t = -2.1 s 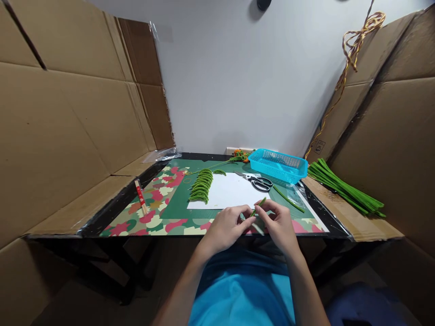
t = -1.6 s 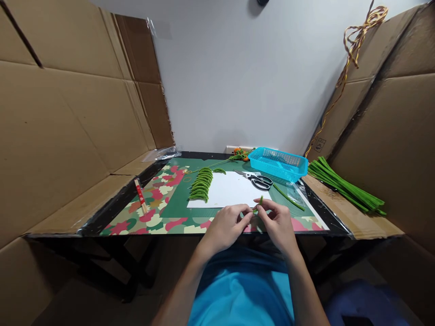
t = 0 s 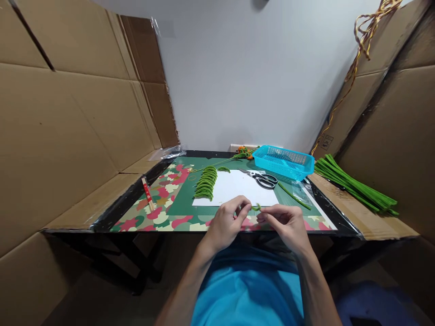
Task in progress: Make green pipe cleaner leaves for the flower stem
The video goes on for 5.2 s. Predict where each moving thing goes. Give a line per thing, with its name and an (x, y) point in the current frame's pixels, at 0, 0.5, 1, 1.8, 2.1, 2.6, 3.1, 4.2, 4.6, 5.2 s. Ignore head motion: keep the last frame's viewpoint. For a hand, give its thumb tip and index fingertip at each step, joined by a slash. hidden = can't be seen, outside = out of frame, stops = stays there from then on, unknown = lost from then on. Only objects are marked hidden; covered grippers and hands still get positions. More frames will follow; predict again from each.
left hand: (254, 206)/(254, 214) (256, 207)/(255, 215) (257, 208)/(258, 213) (260, 211)/(260, 210) (258, 208)/(259, 212) (258, 208)/(256, 219) (259, 210)/(256, 209) (257, 218)/(255, 220) (256, 217)/(257, 221) (256, 214)/(255, 215)

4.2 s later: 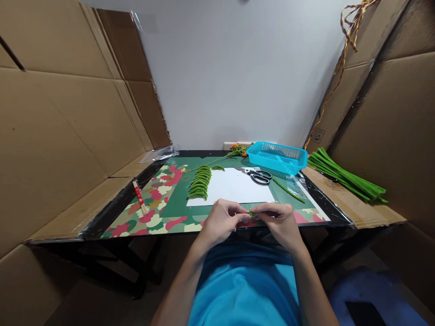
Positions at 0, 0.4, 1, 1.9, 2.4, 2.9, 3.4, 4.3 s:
short green pipe cleaner leaf piece: (251, 214) (251, 213) (251, 210) (248, 205) (247, 208) (247, 210) (253, 207) hidden
left hand: (252, 216)/(251, 218) (251, 215)/(252, 219) (251, 212)/(250, 213) (250, 205)/(248, 208) (248, 203)/(246, 208) (250, 207)/(244, 211) (252, 210)/(250, 211) (249, 200)/(245, 210)
right hand: (256, 210)/(251, 212) (255, 211)/(251, 211) (256, 211)/(253, 210) (251, 206)/(248, 207) (249, 209)/(246, 210) (252, 211)/(246, 209) (254, 206)/(250, 214) (248, 206)/(245, 210)

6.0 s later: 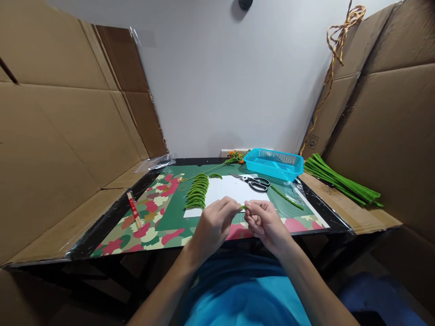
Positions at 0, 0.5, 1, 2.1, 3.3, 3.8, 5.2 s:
right hand: (245, 201)/(247, 216) (242, 208)/(243, 219) (241, 202)/(243, 214) (241, 209)/(243, 214) (240, 207)/(241, 216) stops

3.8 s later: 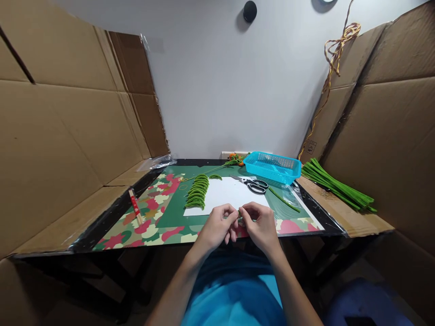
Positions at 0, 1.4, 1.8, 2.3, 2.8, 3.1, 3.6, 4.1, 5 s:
left hand: (243, 210)/(237, 220) (243, 212)/(239, 213) (242, 211)/(236, 212) (243, 212)/(237, 211) (242, 210)/(236, 212) (242, 210)/(235, 207) (243, 211)/(237, 211) (243, 211)/(236, 212) (243, 211)/(241, 218)

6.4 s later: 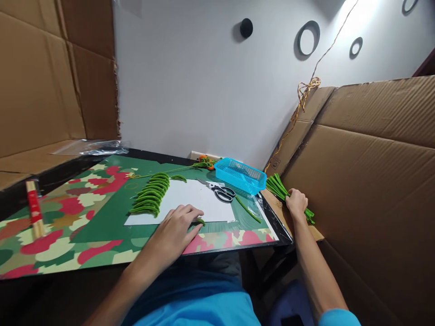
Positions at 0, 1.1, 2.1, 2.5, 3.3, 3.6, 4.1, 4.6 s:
long green pipe cleaner: hidden (211, 204) (226, 182) (222, 175) (227, 203) (226, 201) (228, 203) (224, 204)
left hand: (201, 222)/(204, 219) (187, 208)/(189, 204) (207, 229)/(209, 227) (216, 220)/(209, 233) (215, 226)/(210, 241) (214, 223)/(207, 235) (209, 217)/(204, 230) (204, 213)/(198, 228)
right hand: (289, 196)/(287, 194) (238, 204)/(237, 206) (232, 181)/(225, 185) (230, 176)/(218, 189) (242, 188)/(233, 185) (243, 188)/(236, 185) (244, 193)/(242, 189) (241, 194)/(238, 198)

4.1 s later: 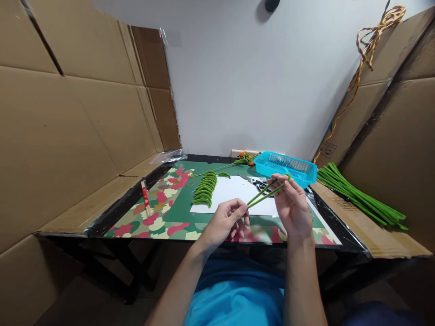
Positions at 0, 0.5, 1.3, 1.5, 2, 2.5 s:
long green pipe cleaner: (267, 192) (263, 193) (257, 197) (257, 196) (255, 192) (256, 191)
left hand: (250, 205)/(247, 216) (244, 201)/(242, 214) (234, 195)/(236, 211) stops
right hand: (284, 181)/(281, 178) (280, 183)/(277, 188) (272, 190)/(269, 191) (277, 188)/(270, 189) (271, 189)/(266, 183) (274, 181)/(269, 177)

